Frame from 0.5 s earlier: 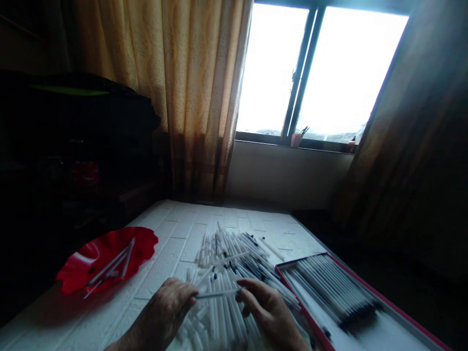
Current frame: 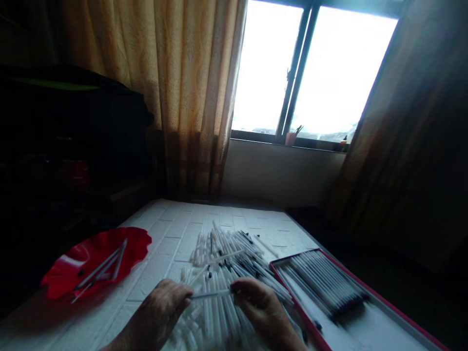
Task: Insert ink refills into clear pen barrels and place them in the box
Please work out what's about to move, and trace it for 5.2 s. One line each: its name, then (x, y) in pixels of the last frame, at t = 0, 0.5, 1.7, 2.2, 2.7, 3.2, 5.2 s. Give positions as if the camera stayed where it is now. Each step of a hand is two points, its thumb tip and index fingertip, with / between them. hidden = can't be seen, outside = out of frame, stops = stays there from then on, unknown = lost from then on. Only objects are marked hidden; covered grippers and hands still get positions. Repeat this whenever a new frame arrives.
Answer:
clear pen with black tip: (211, 294) (213, 297) (207, 291) (213, 295) (198, 279) (215, 309) hidden
left hand: (190, 301)/(194, 300) (191, 302)/(195, 303) (190, 298)/(187, 310) (193, 304)/(192, 312) (184, 286)/(184, 287) (198, 315)/(200, 307) (170, 270)/(175, 264)
right hand: (231, 293)/(227, 287) (231, 294)/(231, 304) (248, 278)/(245, 272) (230, 287)/(229, 295) (266, 267)/(263, 269) (236, 299)/(229, 294) (307, 286)/(302, 292)

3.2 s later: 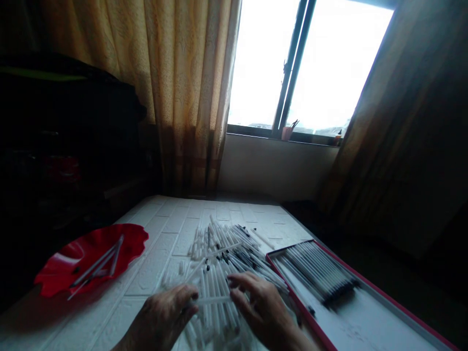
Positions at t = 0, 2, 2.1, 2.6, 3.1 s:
clear pen with black tip: (292, 281) (292, 281) (292, 281) (293, 282) (250, 271)
left hand: (197, 306)/(199, 299) (168, 265)/(173, 259) (168, 265)/(173, 259) (171, 265)/(174, 259) (187, 295)/(190, 268)
right hand: (234, 289)/(227, 285) (302, 274)/(297, 280) (317, 293)/(308, 296) (320, 303)/(311, 304) (273, 261)/(271, 268)

